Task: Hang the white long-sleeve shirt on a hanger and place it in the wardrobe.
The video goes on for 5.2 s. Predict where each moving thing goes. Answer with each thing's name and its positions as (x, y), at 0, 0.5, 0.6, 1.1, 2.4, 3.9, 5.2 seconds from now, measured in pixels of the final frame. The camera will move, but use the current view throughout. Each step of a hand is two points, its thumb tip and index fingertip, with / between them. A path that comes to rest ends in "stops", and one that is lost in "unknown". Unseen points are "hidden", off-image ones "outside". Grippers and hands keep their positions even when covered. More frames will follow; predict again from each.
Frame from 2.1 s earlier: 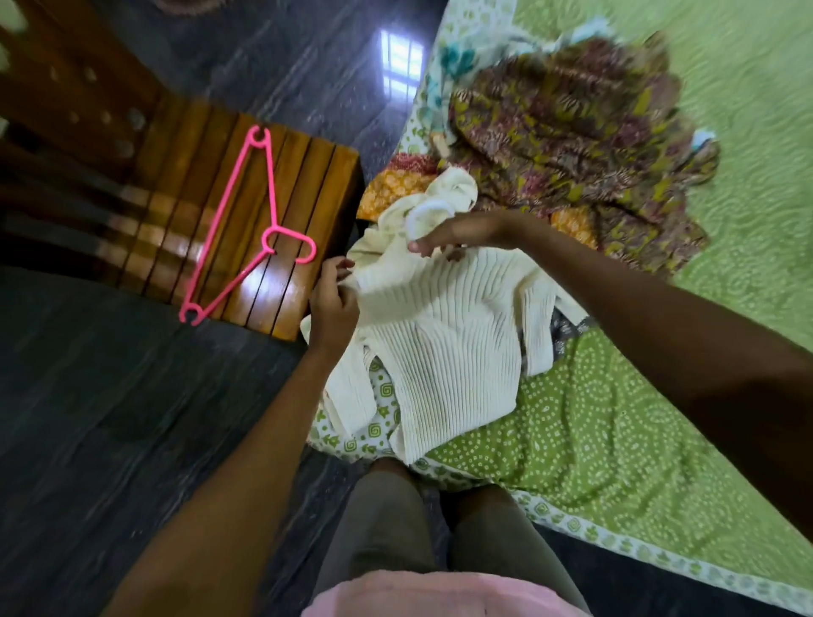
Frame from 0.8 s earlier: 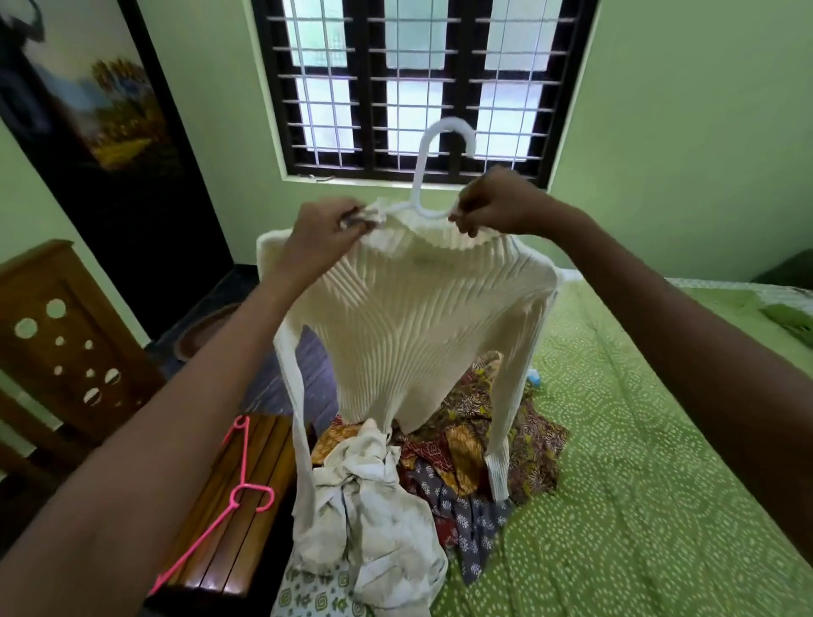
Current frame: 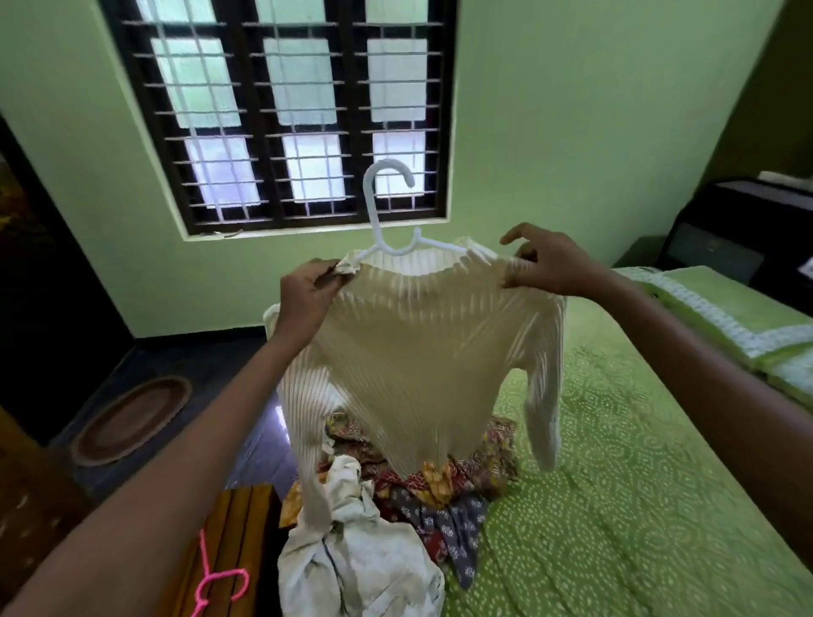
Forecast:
white ribbed long-sleeve shirt: (419, 356) (569, 414) (654, 436) outside hidden hidden hidden
white plastic hanger: (400, 249) (596, 274) (676, 284) outside hidden hidden hidden
left hand: (347, 275)/(343, 263) (520, 287)/(518, 274) (611, 295)/(607, 281) outside unknown
right hand: (504, 282)/(504, 251) (741, 353)/(753, 341) outside outside unknown

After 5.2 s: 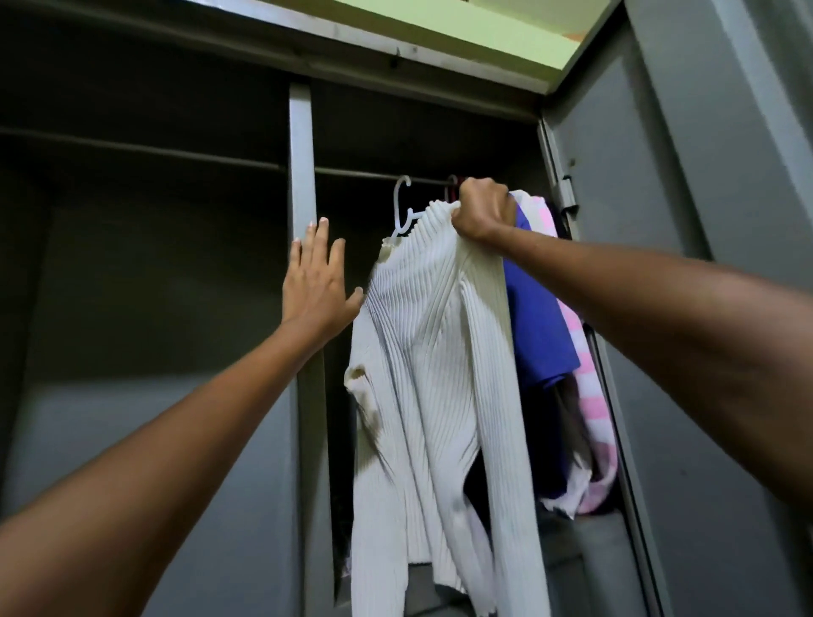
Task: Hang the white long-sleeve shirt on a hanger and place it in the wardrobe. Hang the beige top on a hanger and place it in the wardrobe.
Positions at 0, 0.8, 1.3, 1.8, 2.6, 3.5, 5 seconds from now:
white ribbed long-sleeve shirt: (434, 388) (436, 354) (455, 345) (460, 348) (464, 341) (459, 341) hidden
white plastic hanger: (404, 229) (413, 231) (438, 217) (440, 222) (436, 239) hidden hidden
left hand: (360, 280)/(335, 228) (346, 262)/(318, 202) (345, 264)/(318, 203) (363, 290)/(343, 248) (492, 476)/(504, 490) (475, 491)/(469, 479) unknown
right hand: (471, 203)/(471, 200) (458, 201)/(463, 196) (480, 182)/(489, 175) (473, 204)/(485, 200) (509, 425)/(509, 425) (514, 479)/(557, 503) unknown

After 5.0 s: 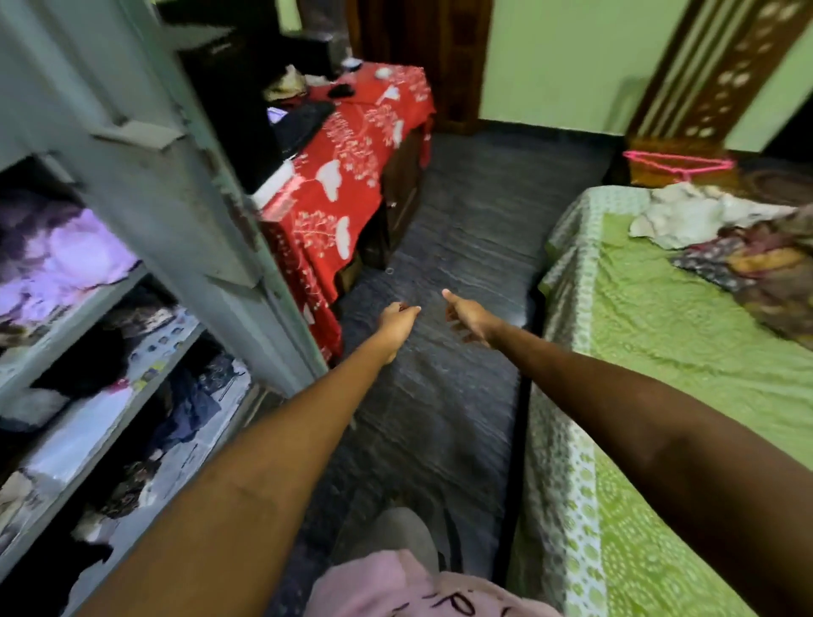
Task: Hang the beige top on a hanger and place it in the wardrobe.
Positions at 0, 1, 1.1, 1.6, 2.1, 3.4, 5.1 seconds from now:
beige striped V-neck top: (692, 214) (692, 214) (692, 214) (692, 214) (692, 214) (726, 182) (808, 109)
left hand: (420, 307)/(415, 311) (615, 170)/(612, 178) (625, 166)/(621, 174) (681, 149)/(673, 155) (694, 172)/(687, 180) (760, 162)/(757, 174) unknown
right hand: (446, 288)/(441, 313) (657, 177)/(653, 200) (665, 172)/(661, 194) (714, 163)/(704, 186) (709, 181)/(696, 189) (774, 168)/(753, 169) outside

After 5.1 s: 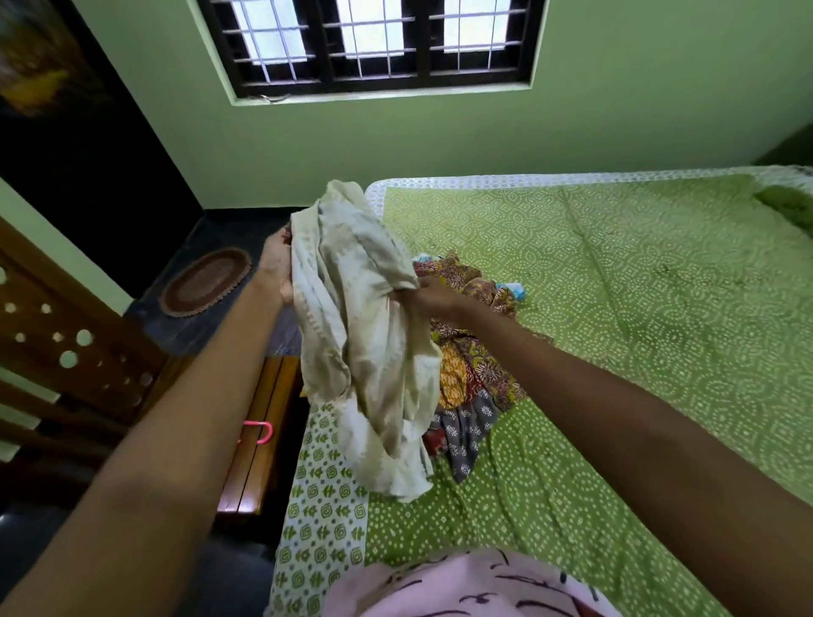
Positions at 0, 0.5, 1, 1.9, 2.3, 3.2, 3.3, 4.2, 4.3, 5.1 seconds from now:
beige striped V-neck top: (366, 337) (421, 379) (396, 388) (403, 448) (418, 456) (449, 422) (445, 418) (416, 359) (416, 353) (419, 369)
right hand: (392, 300)/(391, 301) (376, 305)/(366, 301) (481, 393)/(472, 373) (457, 457)/(467, 468) (409, 405)/(404, 403) (463, 292)/(466, 295) (481, 292)/(488, 299) (507, 234)/(518, 257) (498, 240)/(505, 261) (478, 295)/(477, 307)

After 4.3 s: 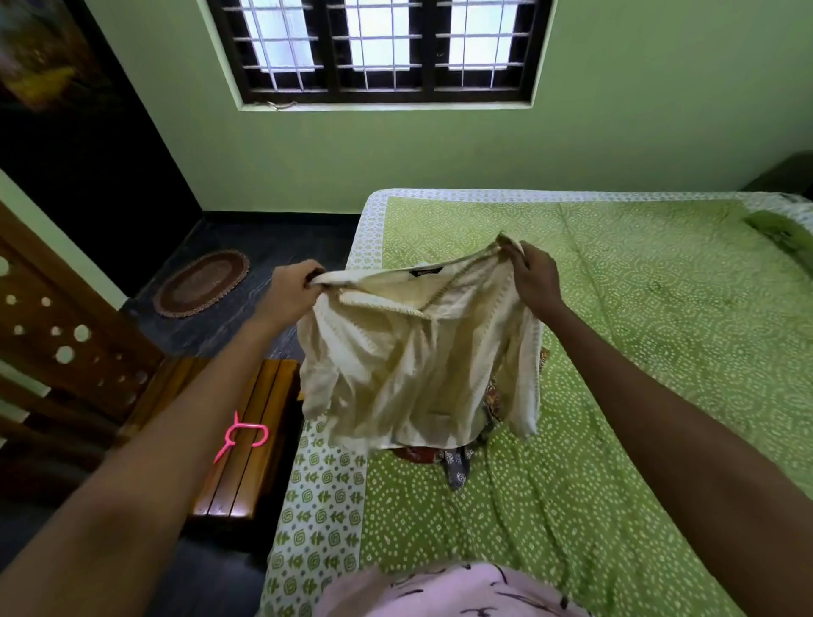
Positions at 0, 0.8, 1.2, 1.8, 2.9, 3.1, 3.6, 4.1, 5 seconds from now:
beige striped V-neck top: (419, 356) (422, 372) (416, 451) (400, 507) (394, 468) (394, 468) (394, 468) (394, 468) (405, 480)
pink plastic hanger: (231, 435) (231, 435) (231, 435) (231, 435) (231, 435) (231, 435) (217, 441) (334, 389) (444, 407)
left hand: (322, 285)/(323, 283) (328, 291)/(331, 311) (330, 424)/(322, 419) (310, 452)/(313, 441) (209, 467)/(195, 459) (185, 483)/(157, 477) (198, 467)/(198, 476) (324, 412)/(332, 419) (361, 386)/(351, 388)
right hand: (503, 249)/(509, 270) (483, 302)/(481, 313) (470, 408)/(467, 407) (464, 439)/(461, 435) (253, 436)/(253, 429) (247, 443)/(254, 418) (247, 429)/(241, 437) (349, 363)/(347, 384) (455, 394)/(455, 396)

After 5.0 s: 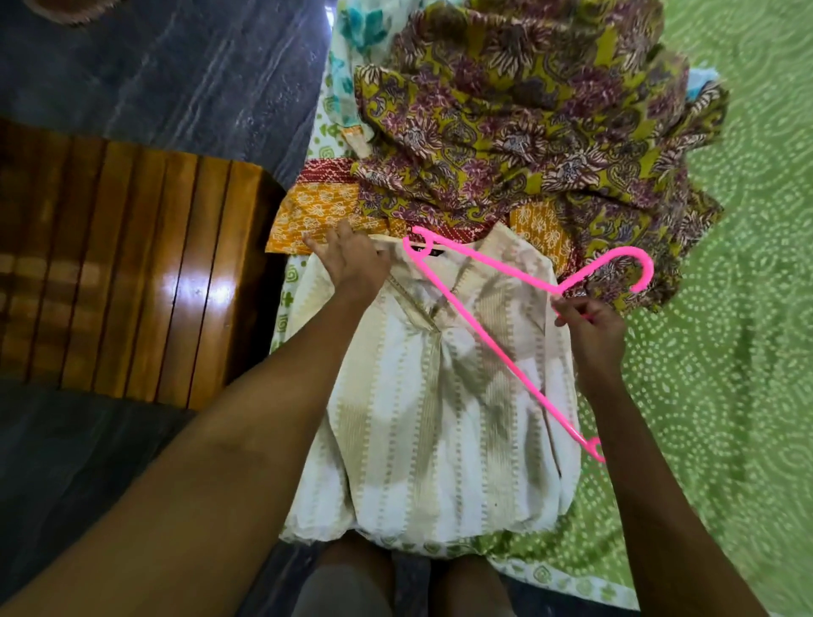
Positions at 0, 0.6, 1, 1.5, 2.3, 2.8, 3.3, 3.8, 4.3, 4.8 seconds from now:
beige striped V-neck top: (438, 401) (424, 409) (415, 406) (416, 405) (416, 400) (414, 402) (409, 399) (411, 395) (391, 387) (391, 416)
pink plastic hanger: (527, 318) (413, 282) (386, 280) (372, 263) (351, 267) (346, 265) (340, 273) (363, 280) (360, 282) (375, 275)
left hand: (378, 246)/(359, 242) (379, 278)/(382, 248) (349, 279)/(362, 246) (415, 257)/(354, 215) (436, 236)/(429, 250) (430, 235)/(424, 245) (436, 255)/(430, 257) (419, 277)/(428, 285) (310, 302)/(278, 285) (268, 329)/(266, 315)
right hand: (555, 300)/(556, 309) (398, 257)/(409, 256) (468, 275)/(474, 265) (459, 267)/(453, 257) (473, 257)/(471, 257) (445, 249)/(455, 267) (486, 265)/(481, 266) (431, 285)/(432, 297) (403, 274)/(393, 270) (403, 258)/(403, 250)

